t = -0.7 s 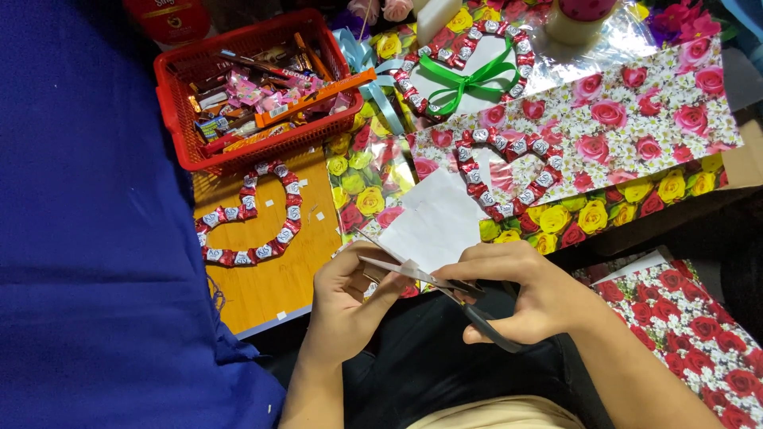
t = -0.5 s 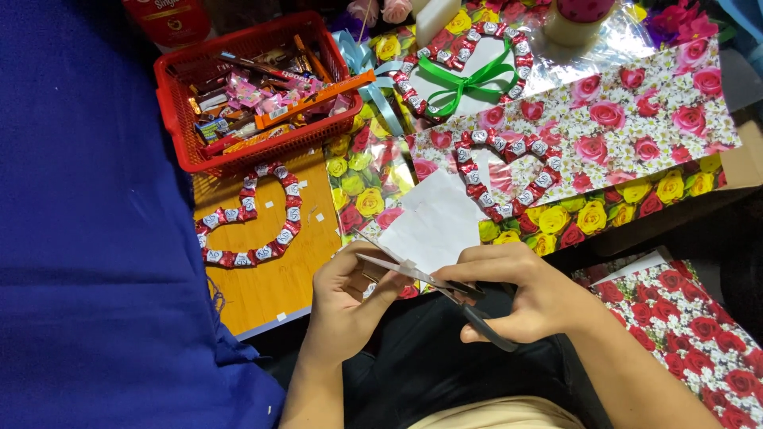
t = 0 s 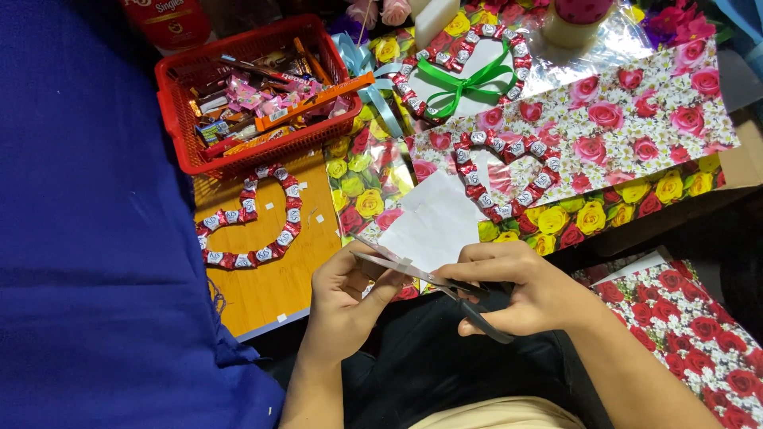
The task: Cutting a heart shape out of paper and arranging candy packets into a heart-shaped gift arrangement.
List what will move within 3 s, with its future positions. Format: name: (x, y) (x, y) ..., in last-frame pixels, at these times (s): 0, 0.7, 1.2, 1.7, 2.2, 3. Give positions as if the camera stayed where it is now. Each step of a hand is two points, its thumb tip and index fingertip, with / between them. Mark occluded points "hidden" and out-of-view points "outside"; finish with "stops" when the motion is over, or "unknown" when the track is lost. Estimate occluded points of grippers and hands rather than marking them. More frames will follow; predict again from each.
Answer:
black-handled scissors: (441, 284) (434, 282) (475, 220) (542, 154) (531, 151) (520, 156)
small strip of white tape: (401, 265) (393, 266) (352, 219) (321, 218) (322, 224) hidden
left hand: (401, 279)/(393, 263) (389, 273)/(393, 267) (351, 228)/(351, 220) (318, 224)/(317, 223) (354, 238)/(354, 230) (344, 227)/(346, 225)
right hand: (461, 332)/(434, 280) (447, 318)/(431, 273) (479, 248)/(472, 207) (555, 188)/(573, 137) (538, 166)/(556, 142) (451, 226)/(458, 208)

